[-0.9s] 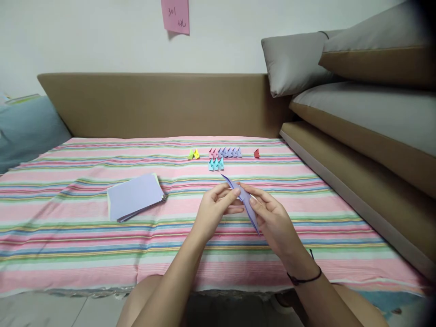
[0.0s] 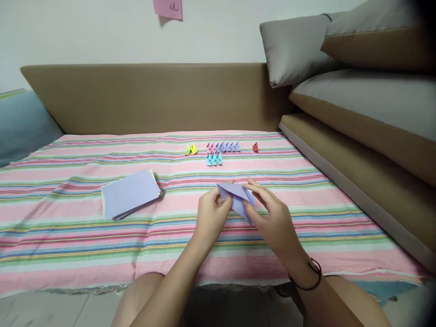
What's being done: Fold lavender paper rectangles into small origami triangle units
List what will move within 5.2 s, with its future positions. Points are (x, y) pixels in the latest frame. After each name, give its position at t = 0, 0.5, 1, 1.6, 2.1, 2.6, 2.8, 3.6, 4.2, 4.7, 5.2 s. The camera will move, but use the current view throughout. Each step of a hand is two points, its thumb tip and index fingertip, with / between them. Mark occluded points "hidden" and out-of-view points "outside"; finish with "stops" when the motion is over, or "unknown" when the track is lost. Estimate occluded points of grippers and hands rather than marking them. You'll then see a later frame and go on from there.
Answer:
folded lavender paper: (237, 198) (248, 206) (255, 215) (242, 217) (255, 214) (261, 211) (246, 207) (232, 195) (233, 195) (234, 196) (240, 201)
left hand: (235, 195)/(238, 182) (237, 210)/(251, 189) (235, 207)/(250, 192) (231, 210)/(237, 201) (236, 210)/(254, 186) (246, 197)/(253, 192) (243, 195)/(234, 189) (222, 181)/(221, 184) (232, 187)/(229, 191) (229, 184)/(227, 194) (233, 191)/(234, 194)
right hand: (247, 203)/(242, 185) (256, 209)/(246, 193) (263, 208)/(257, 195) (254, 213)/(246, 199) (265, 207)/(257, 193) (260, 203)/(255, 194) (256, 202)/(248, 187) (238, 207)/(235, 203) (239, 200)/(234, 202) (238, 203)/(234, 205) (244, 208)/(241, 209)

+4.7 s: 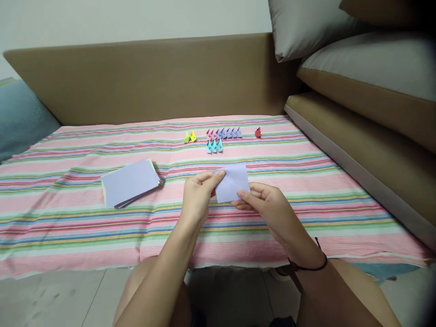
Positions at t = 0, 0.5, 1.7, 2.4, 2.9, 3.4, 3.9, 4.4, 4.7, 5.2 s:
folded lavender paper: (232, 183) (238, 187) (241, 207) (240, 211) stops
left hand: (226, 170)/(225, 180) (231, 177)/(232, 181) (242, 193)/(237, 197) (234, 208)/(236, 203) (229, 212)/(231, 208) (230, 212)/(234, 196) (239, 217)/(240, 211) (250, 223)/(241, 208) (236, 216)/(242, 208) (244, 224)/(242, 207)
right hand: (236, 190)/(233, 192) (242, 194)/(240, 195) (248, 205)/(250, 209) (252, 205)/(250, 205) stops

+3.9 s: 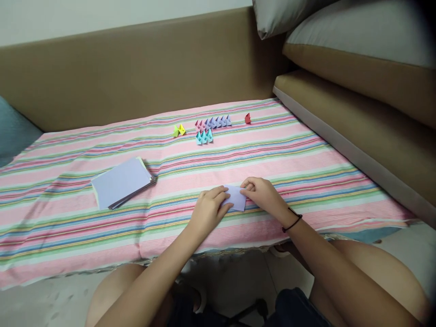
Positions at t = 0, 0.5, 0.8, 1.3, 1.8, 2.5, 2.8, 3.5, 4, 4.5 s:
folded lavender paper: (235, 198) (236, 198) (235, 198) (234, 199) (238, 200) (235, 194) (236, 193) (222, 157) (204, 154) (221, 148)
left hand: (232, 205)/(232, 198) (243, 209)/(233, 196) (228, 204)/(234, 195) (237, 211)/(234, 194) (249, 214)/(240, 192) (233, 186)/(229, 197) (243, 198)/(238, 187) (210, 166)/(209, 156) (189, 145)/(203, 130) (212, 137)/(220, 114)
right hand: (244, 192)/(242, 191) (244, 192)/(242, 191) (244, 192)/(241, 191) (244, 191)/(242, 191) (243, 191)/(241, 189) (239, 190)/(245, 193) (237, 188)/(252, 192) (243, 164)/(229, 163) (244, 173)/(226, 159) (255, 161)/(239, 151)

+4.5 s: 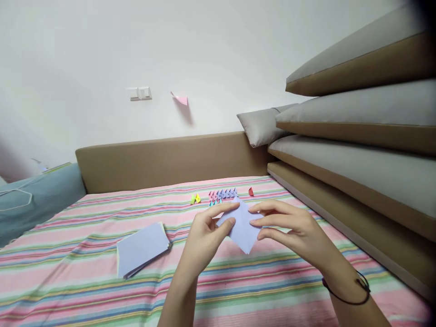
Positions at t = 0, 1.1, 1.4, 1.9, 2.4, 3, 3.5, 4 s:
folded lavender paper: (242, 225) (242, 225) (238, 225) (238, 225) (246, 228) (253, 235) (256, 236) (257, 236)
left hand: (237, 219)/(240, 206) (233, 215)/(234, 218) (228, 212)/(227, 214) (228, 210)/(227, 214) (232, 218)/(231, 215) (241, 221)/(240, 209) (246, 225)/(246, 213) (244, 223)/(246, 213)

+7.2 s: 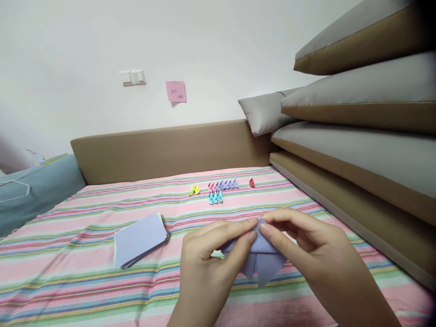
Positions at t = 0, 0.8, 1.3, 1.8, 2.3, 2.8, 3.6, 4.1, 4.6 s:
folded lavender paper: (259, 251) (261, 255) (251, 230) (253, 230) (254, 231) (251, 252) (246, 225) (246, 226) (243, 225)
left hand: (254, 233)/(263, 224) (256, 231)/(262, 222) (258, 222)/(237, 201) (245, 213)/(245, 228) (231, 209)/(234, 227) (253, 233)/(246, 243) (240, 210)/(238, 219) (242, 212)/(237, 222) (236, 211)/(232, 220)
right hand: (260, 227)/(250, 220) (255, 223)/(256, 228) (258, 206)/(259, 212) (260, 204)/(261, 209) (260, 204)/(261, 208) (243, 224)/(245, 232) (245, 213)/(244, 214) (254, 209)/(248, 217) (256, 211)/(250, 205)

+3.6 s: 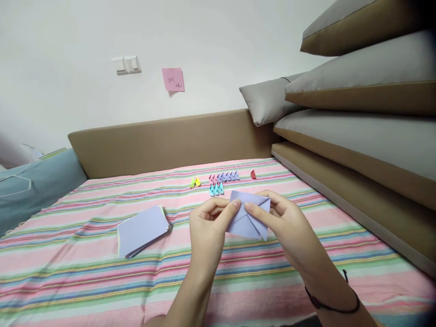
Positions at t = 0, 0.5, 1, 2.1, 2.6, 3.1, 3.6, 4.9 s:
folded lavender paper: (247, 215) (248, 216) (244, 216) (241, 216) (243, 221) (243, 218) (245, 214) (237, 216)
left hand: (241, 201)/(239, 209) (244, 203)/(238, 212) (237, 201)/(233, 211) (227, 209)/(230, 215) (236, 207)/(233, 215) (239, 201)/(237, 211) (246, 215)/(242, 210) (237, 216)/(233, 211)
right hand: (246, 203)/(245, 205) (256, 199)/(250, 208) (258, 201)/(251, 195) (274, 205)/(270, 197) (265, 209)/(255, 210) (254, 202)/(248, 209) (252, 202)/(248, 207) (242, 209)/(239, 205)

